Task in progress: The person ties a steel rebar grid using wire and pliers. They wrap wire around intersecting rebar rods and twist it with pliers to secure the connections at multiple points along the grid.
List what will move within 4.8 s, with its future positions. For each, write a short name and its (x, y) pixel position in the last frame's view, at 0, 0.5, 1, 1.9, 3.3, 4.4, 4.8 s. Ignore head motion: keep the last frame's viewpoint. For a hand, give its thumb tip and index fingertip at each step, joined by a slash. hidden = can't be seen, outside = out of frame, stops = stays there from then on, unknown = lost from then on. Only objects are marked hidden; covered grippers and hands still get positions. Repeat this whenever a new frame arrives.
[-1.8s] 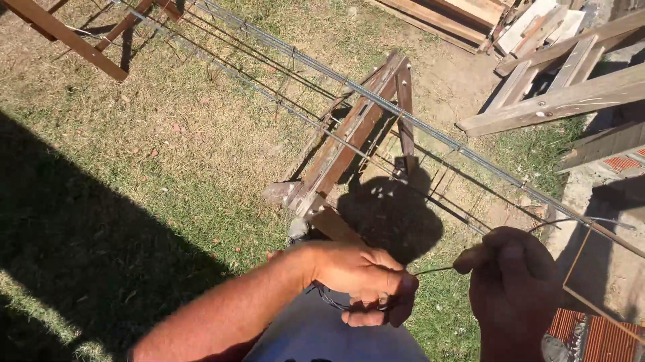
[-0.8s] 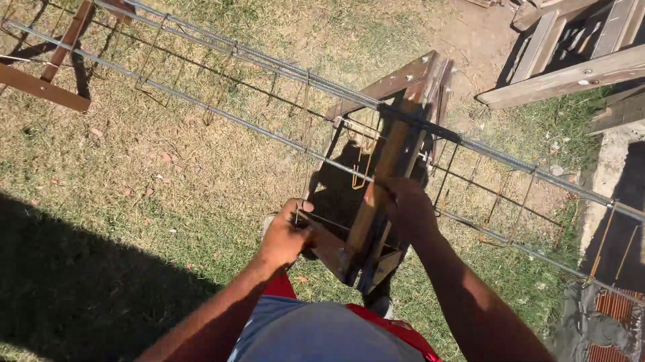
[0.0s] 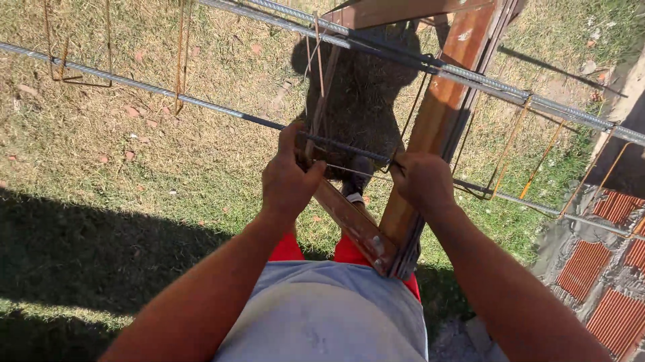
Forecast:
coil of tie wire: (305, 156) (302, 145) (279, 138) (371, 175) (374, 179) (367, 299) outside
rusty rectangular rebar stirrup: (319, 75) (302, 82) (294, 75) (299, 113) stops
rusty rectangular rebar stirrup: (411, 111) hidden hidden (394, 108) (397, 127) hidden hidden
left hand: (323, 162)/(300, 127) (321, 140)/(305, 132) (298, 135)/(285, 122) (371, 179)/(384, 143) (370, 179)/(371, 168) (391, 260)/(401, 262) outside
right hand: (389, 168)/(398, 167) (384, 168)/(389, 163) (383, 170)/(388, 160) (382, 169)/(388, 157) (382, 181)/(386, 179) (456, 196)/(430, 193) (495, 294)/(458, 297)

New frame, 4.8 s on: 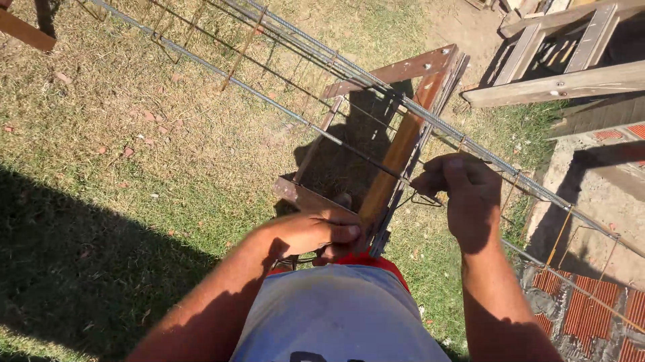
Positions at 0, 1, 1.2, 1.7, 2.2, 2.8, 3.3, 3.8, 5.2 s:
coil of tie wire: (300, 261) (335, 224) (355, 206) (357, 199) (361, 193) (364, 174) (365, 169) stops
rusty rectangular rebar stirrup: hidden (371, 124) (372, 125) (370, 127) (365, 133) (370, 132) (370, 130) (370, 133) (381, 133)
left hand: (361, 231)/(355, 248) (332, 196)/(332, 181) (360, 177)/(364, 165) (369, 170)/(368, 165) (370, 171)/(370, 168) (369, 168)/(354, 159) (369, 167)/(364, 154) (370, 169)/(363, 157) (372, 177)/(358, 156)
right hand: (448, 161)/(426, 168) (381, 139)/(377, 119) (382, 130)/(378, 122) (381, 136)/(391, 134) (373, 123)/(381, 123) (377, 127)/(398, 124) (379, 122)/(384, 124) (382, 131)/(401, 130) (385, 127)/(388, 135)

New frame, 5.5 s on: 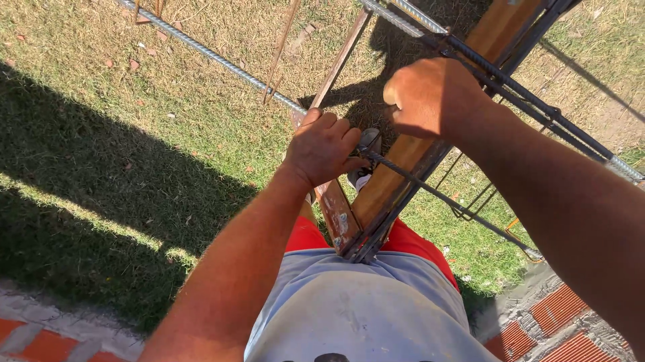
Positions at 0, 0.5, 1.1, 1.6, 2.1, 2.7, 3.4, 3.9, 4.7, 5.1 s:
coil of tie wire: (361, 153) (366, 154) (368, 155) (371, 152) (334, 162) (355, 165) (354, 174) (325, 191) (343, 173) (319, 190)
rusty rectangular rebar stirrup: (393, 103) (394, 102) (395, 103) (402, 100) (410, 102) (393, 118) (397, 93) stops
left hand: (371, 165)/(351, 141) (369, 166)/(362, 144) (373, 164)/(365, 138) (375, 166)/(364, 136) (355, 175)/(339, 127) (369, 156)/(360, 150) (365, 150)/(352, 159) (363, 149)/(351, 153) (371, 151)/(350, 151) (366, 157)/(349, 153)
right hand: (399, 112)/(410, 117) (393, 108)/(408, 109) (396, 113)/(409, 107) (389, 133)/(398, 140) (398, 126)/(393, 124) (397, 127)/(393, 127) (369, 191)/(369, 167) (356, 183)/(356, 167) (350, 176)/(362, 160) (348, 176)/(359, 153)

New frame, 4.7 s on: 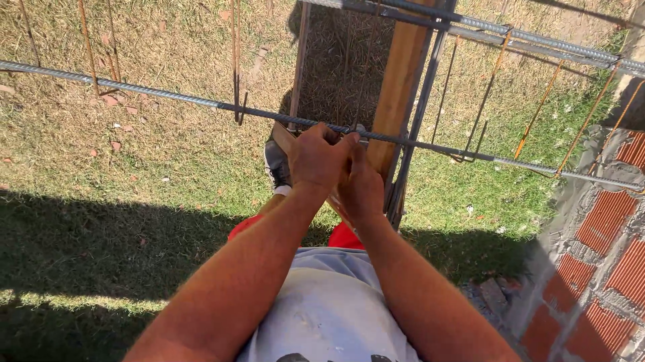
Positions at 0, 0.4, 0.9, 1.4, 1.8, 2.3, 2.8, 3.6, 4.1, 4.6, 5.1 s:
coil of tie wire: (338, 166) (321, 189) (314, 191) (336, 148) (335, 147) (337, 143) (330, 144) (217, 224) (216, 241) (319, 248) (409, 173)
rusty rectangular rebar stirrup: (445, 90) (445, 90) (445, 90) (445, 90) (445, 90) (445, 90) hidden hidden hidden (448, 80) (412, 75)
left hand: (355, 134)/(336, 142) (351, 141)/(336, 144) (345, 105)/(324, 138) (357, 102)/(332, 123) (350, 109)/(331, 121) (349, 109)/(333, 128) (318, 145)/(329, 142) (243, 203)/(253, 205) (282, 224)/(291, 201) (379, 206)/(392, 182) (422, 158)/(422, 152)
right hand: (345, 167)/(351, 148) (343, 166)/(345, 143) (348, 168)/(346, 137) (347, 167)/(345, 136) (351, 164)/(343, 146) (348, 161)/(338, 147) (355, 134)/(351, 129) (393, 68)/(385, 49) (450, 202)/(466, 190) (445, 153)/(444, 159) (430, 152)/(433, 160)

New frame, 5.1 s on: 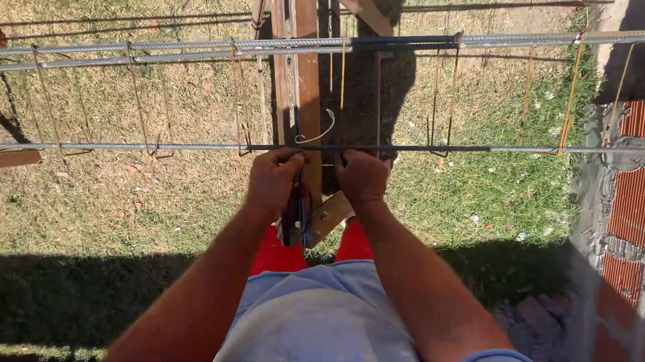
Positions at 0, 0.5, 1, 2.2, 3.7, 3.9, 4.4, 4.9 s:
coil of tie wire: (297, 171) (258, 241) (259, 286) outside (354, 214) (344, 201) (340, 189) (342, 143)
rusty rectangular rebar stirrup: (343, 96) (372, 98) (384, 83) (384, 83) (384, 83) (384, 83) (370, 82) (368, 84)
left hand: (304, 155)/(307, 152) (300, 185)/(311, 182) (312, 228)/(325, 228) outside (355, 229)/(361, 215) (346, 219)/(345, 205) (351, 184)/(323, 167) (351, 153)/(337, 144)
right hand: (335, 153)/(346, 161) (341, 165)/(349, 165) (338, 221)/(331, 199) (599, 290)/outside (384, 174)/(356, 160) (363, 144)/(346, 142) (358, 140)/(352, 139) (360, 138)/(354, 138)

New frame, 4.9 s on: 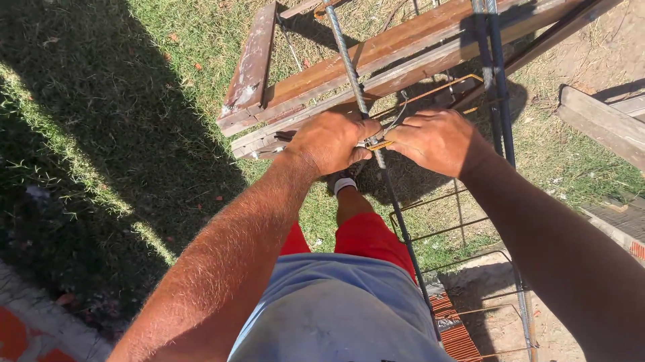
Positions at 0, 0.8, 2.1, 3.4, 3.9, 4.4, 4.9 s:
coil of tie wire: (383, 133) (370, 153) (363, 156) (248, 232) (299, 176) (312, 169) (274, 168)
rusty rectangular rebar stirrup: (425, 109) (425, 108) (433, 114) (436, 116) (436, 116) (430, 129) (429, 118)
left hand: (378, 150)/(378, 125) (370, 138)/(371, 122) (359, 140)/(372, 131) (328, 176)/(348, 170) (298, 177)/(307, 173) (313, 174)/(313, 169) (375, 151)/(360, 130)
right hand: (393, 147)/(387, 137) (398, 146)/(394, 141) (364, 166)/(406, 141) (391, 140)/(375, 145) (410, 155)/(412, 152) (401, 138)/(394, 146) (393, 126)/(391, 139)

